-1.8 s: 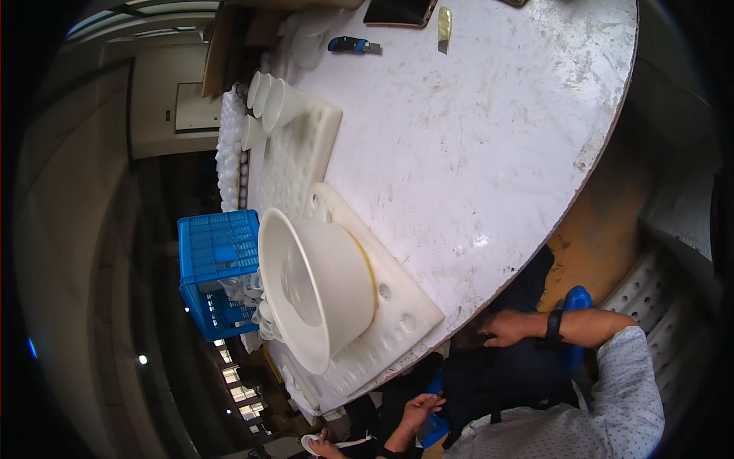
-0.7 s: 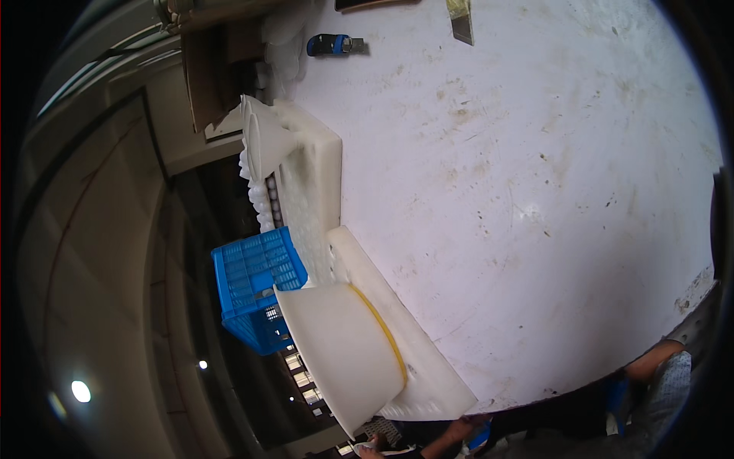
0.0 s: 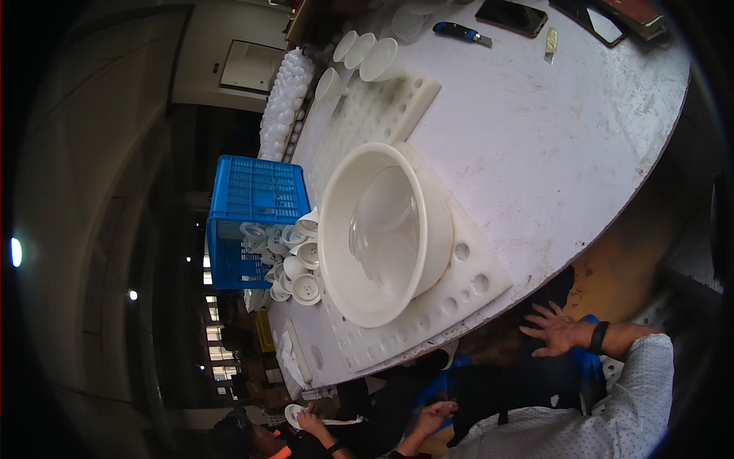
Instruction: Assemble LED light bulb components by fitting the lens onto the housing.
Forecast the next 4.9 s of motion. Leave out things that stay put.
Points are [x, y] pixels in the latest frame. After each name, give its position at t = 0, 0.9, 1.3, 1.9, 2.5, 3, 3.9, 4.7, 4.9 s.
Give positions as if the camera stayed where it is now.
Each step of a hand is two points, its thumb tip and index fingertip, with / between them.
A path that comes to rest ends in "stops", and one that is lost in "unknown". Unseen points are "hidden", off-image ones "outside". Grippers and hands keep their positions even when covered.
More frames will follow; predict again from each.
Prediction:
clear textured round lens: hidden [377, 286] [377, 286] [359, 289] [352, 391] [342, 455] [344, 454] [366, 427] [379, 416]
left hand: [450, 404]/[456, 404] [460, 407]/[465, 404] [459, 413]/[462, 410] [461, 407]/[464, 404] [451, 414]/[453, 409] [448, 412]/[448, 407] outside/[363, 451] [383, 455]/[365, 452] [386, 443]/[375, 436]
right hand: [534, 355]/[523, 329] [349, 312]/[338, 303] [373, 320]/[347, 289] [373, 306]/[331, 288] [324, 398]/[321, 384] [319, 450]/[303, 447] [313, 457]/[308, 440] [341, 448]/[339, 411] [366, 452]/[356, 397]

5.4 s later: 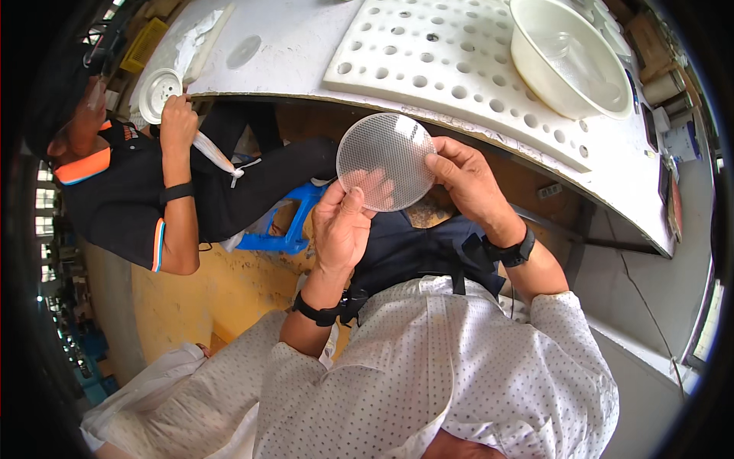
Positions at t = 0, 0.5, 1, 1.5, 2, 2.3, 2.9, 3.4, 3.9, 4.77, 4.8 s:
clear textured round lens: [387, 162] [401, 145] [387, 156] [382, 160] [385, 176] [416, 179] [518, 155] [446, 94] [413, 22] stops
left hand: [353, 192]/[361, 171] [336, 180]/[351, 174] [376, 185]/[381, 167] [365, 194]/[370, 167] [373, 223]/[370, 195] [395, 239]/[404, 215] [385, 219]/[384, 211] [387, 224]/[384, 222] [365, 232]/[364, 232] [361, 205]/[399, 182] [363, 209]/[400, 184]
right hand: [427, 156]/[413, 148] [446, 145]/[429, 139] [432, 160]/[414, 149] [397, 194]/[411, 110] [447, 209]/[464, 94] [417, 278]/[419, 89] [625, 201]/[459, 71] [507, 102]/[431, 61] [425, 17]/[420, 25] [377, 221]/[362, 171] [378, 222]/[363, 166]

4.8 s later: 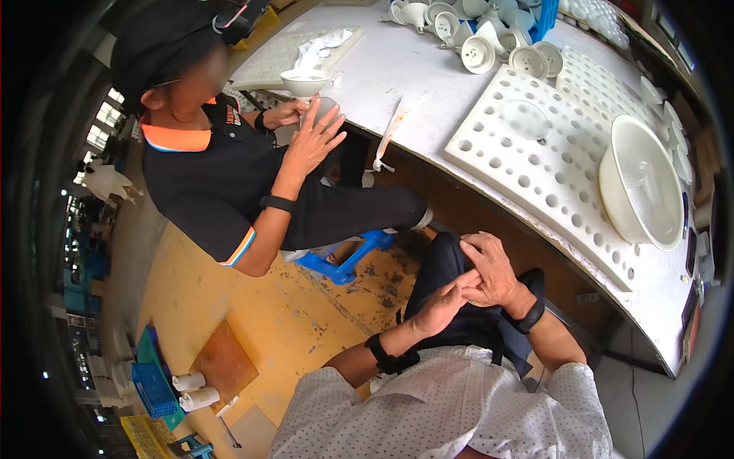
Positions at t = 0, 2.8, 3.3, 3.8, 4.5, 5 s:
left hand: [451, 279]/[482, 266] [457, 313]/[458, 309] stops

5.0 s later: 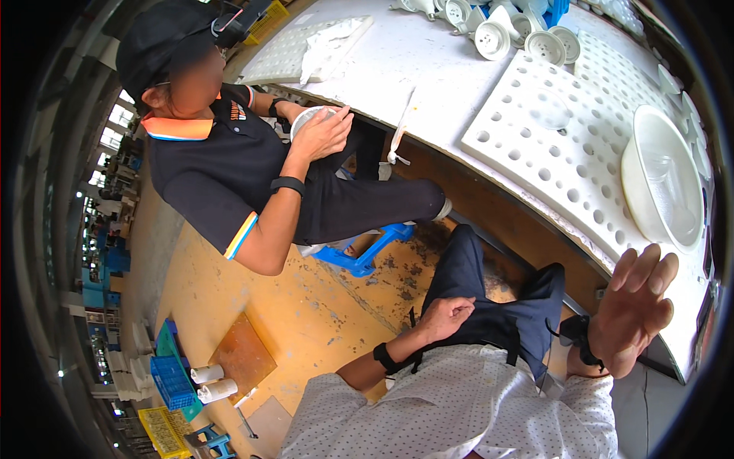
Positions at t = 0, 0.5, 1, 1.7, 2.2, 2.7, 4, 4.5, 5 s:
white LED bulb housing: [310, 124] [310, 124] [310, 124] [310, 124] [310, 124] [310, 124] [511, 164] [550, 376] [554, 332]
left hand: [470, 310]/[472, 306] [470, 310]/[471, 307] [469, 311]/[470, 307] [469, 310]/[470, 305] [470, 310]/[470, 306] [469, 308]/[469, 304] [449, 293]/[454, 286] [507, 330]/[525, 277] [508, 313]/[524, 275]
right hand: [621, 365]/[668, 312] [607, 358]/[653, 290] [583, 319]/[615, 257] [558, 288]/[570, 230] [555, 285]/[566, 228] [535, 252]/[543, 198] [508, 190]/[562, 109] [527, 362]/[575, 266] [525, 361]/[562, 270]

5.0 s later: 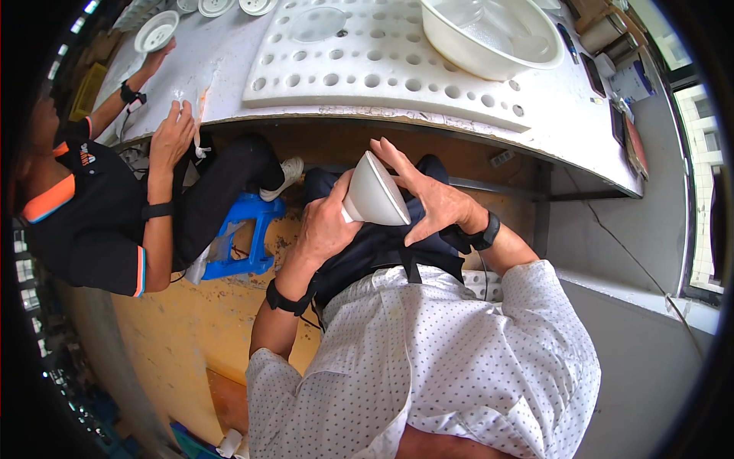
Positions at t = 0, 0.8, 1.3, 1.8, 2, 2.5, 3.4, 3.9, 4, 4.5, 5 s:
white LED bulb housing: [374, 193] [361, 183] [357, 192] [351, 184] [349, 186] [351, 189] [365, 179] [497, 112] [552, 57] outside outside
left hand: [364, 215]/[355, 171] [345, 202]/[338, 161] [353, 212]/[347, 175] [326, 192]/[332, 166] [330, 192]/[331, 164] [341, 202]/[341, 172] [331, 191]/[337, 162] [408, 194]/[388, 130] [400, 165]/[383, 113] [371, 80]/[371, 56] [376, 79]/[369, 65]
right hand: [406, 249]/[384, 142] [383, 229]/[369, 135] [385, 240]/[364, 143] [374, 234]/[364, 136] [374, 235]/[362, 135] [379, 238]/[358, 141] [375, 233]/[368, 132] [505, 196]/[499, 87] [561, 164]/[554, 65] outside outside

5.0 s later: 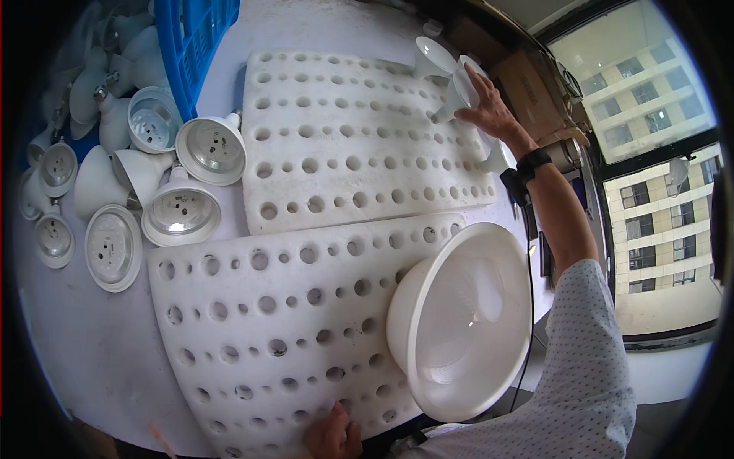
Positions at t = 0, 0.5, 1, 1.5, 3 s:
white LED bulb housing: [458, 95] [429, 98] [419, 107] [414, 112] [509, 183]
left hand: [352, 423]/[338, 412] [354, 427]/[347, 418] [359, 435]/[350, 425] [360, 444]/[353, 435] outside
right hand: [461, 117]/[467, 66] [449, 114]/[451, 66] [462, 129]/[465, 80] [456, 137]/[461, 84] [501, 372]/[504, 368]

